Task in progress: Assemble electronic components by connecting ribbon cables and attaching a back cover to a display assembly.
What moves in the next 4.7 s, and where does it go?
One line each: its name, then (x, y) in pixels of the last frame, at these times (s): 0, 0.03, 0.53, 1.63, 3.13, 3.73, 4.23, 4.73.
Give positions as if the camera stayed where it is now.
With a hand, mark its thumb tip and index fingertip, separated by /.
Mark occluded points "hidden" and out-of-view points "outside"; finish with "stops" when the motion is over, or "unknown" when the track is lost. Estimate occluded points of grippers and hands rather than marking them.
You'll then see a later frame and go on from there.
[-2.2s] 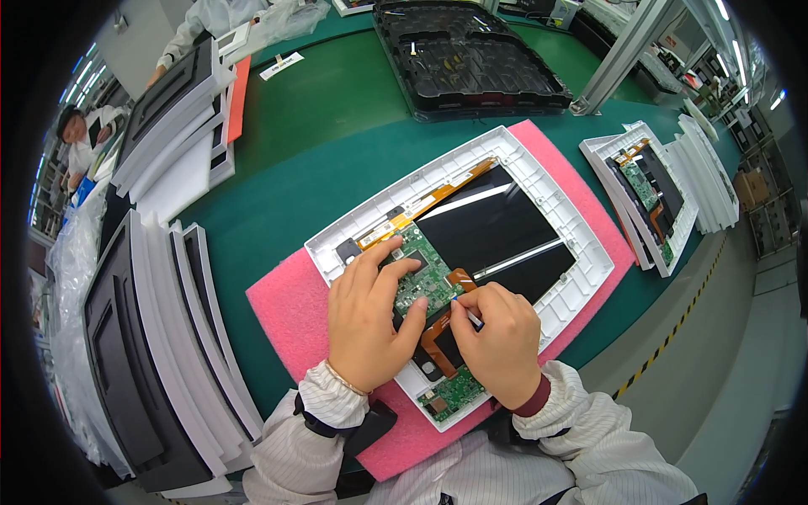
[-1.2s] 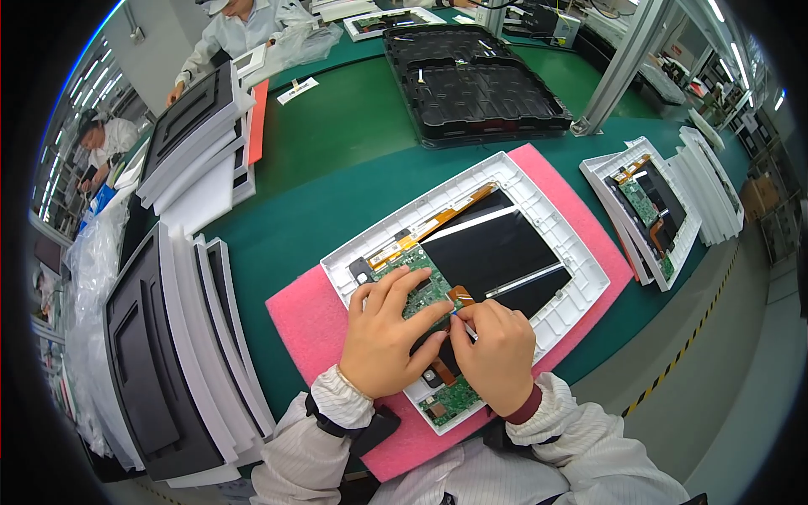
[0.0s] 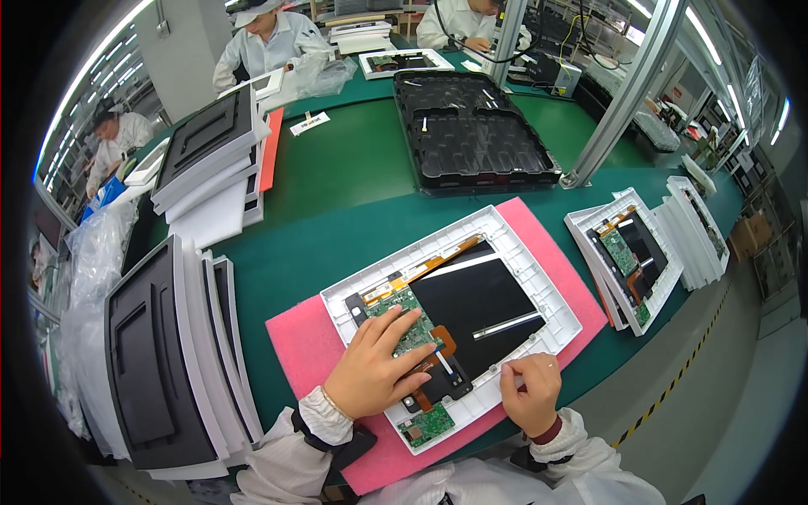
left hand: (424, 376)/(432, 349) (423, 376)/(432, 349) (425, 380)/(430, 351) (350, 319)/(332, 291) (345, 322)/(331, 293) (345, 323)/(334, 295) (348, 321)/(335, 296) (352, 319)/(338, 294)
right hand: (506, 366)/(511, 368) (503, 367)/(509, 368) (491, 372)/(498, 374) (486, 371)/(494, 375) (489, 375)/(498, 378) (489, 372)/(498, 376) stops

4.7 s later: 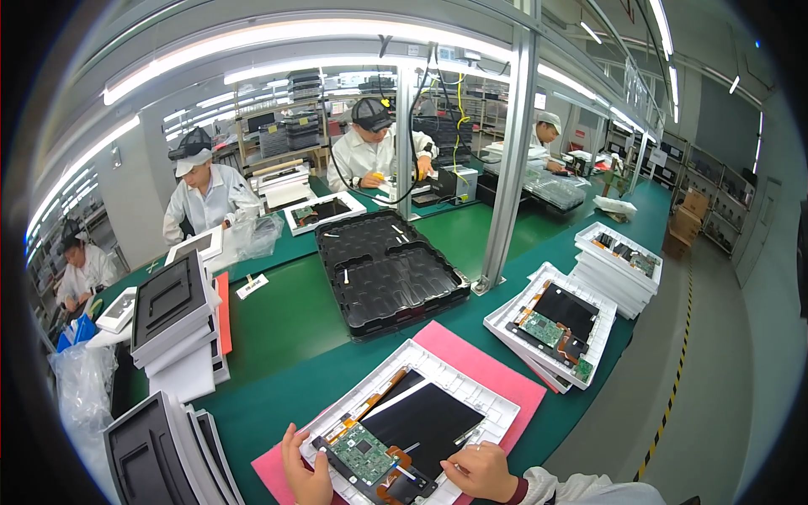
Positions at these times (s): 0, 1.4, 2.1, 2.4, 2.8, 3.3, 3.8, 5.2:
left hand: (321, 453)/(304, 434) (321, 447)/(304, 427) (316, 454)/(299, 435) (318, 456)/(301, 436) (308, 458)/(292, 433) (303, 463)/(292, 435) (309, 459)/(295, 431) (314, 461)/(297, 434)
right hand: (444, 467)/(453, 468) outside outside (477, 504)/(481, 499) (475, 504)/(479, 499) outside/(480, 502) outside/(479, 499) (470, 502)/(479, 494)

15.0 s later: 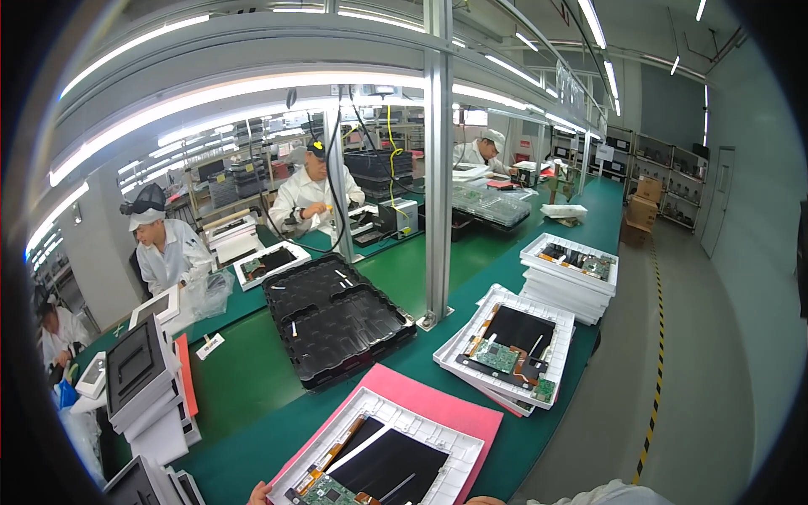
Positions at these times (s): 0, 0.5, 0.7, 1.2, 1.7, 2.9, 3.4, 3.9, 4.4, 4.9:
white-framed display assembly: (376, 468) (381, 471) (372, 472) (393, 458) (367, 487) stops
left hand: outside/(265, 485) outside/(268, 484) outside/(268, 487) (308, 491)/(288, 469) outside outside (368, 419)/(372, 413) (361, 444)/(370, 437) (329, 489)/(339, 480) outside
right hand: outside outside outside outside/(461, 503) outside/(457, 502) outside unknown

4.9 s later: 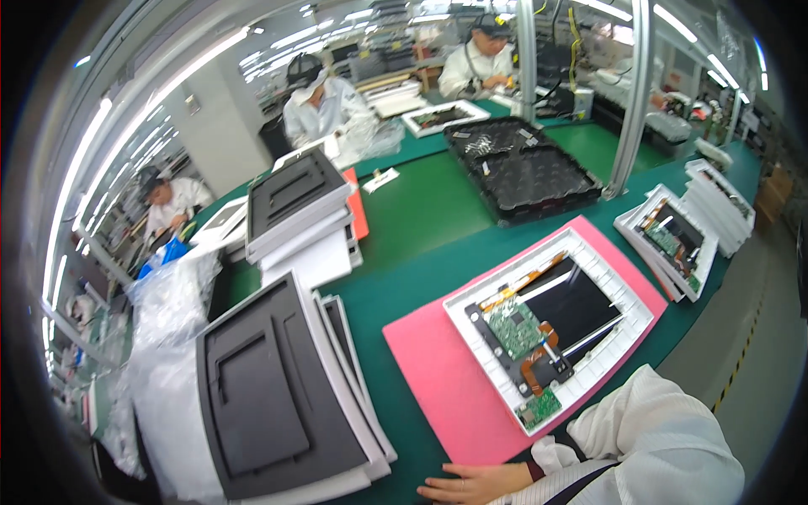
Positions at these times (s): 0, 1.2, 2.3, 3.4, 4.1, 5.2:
left hand: (344, 431)/(355, 421) outside outside outside outside outside
right hand: outside/(441, 502) (675, 453)/(671, 436) (669, 437)/(669, 421) (664, 441)/(682, 434) (684, 424)/(709, 409) (567, 445)/(557, 450)

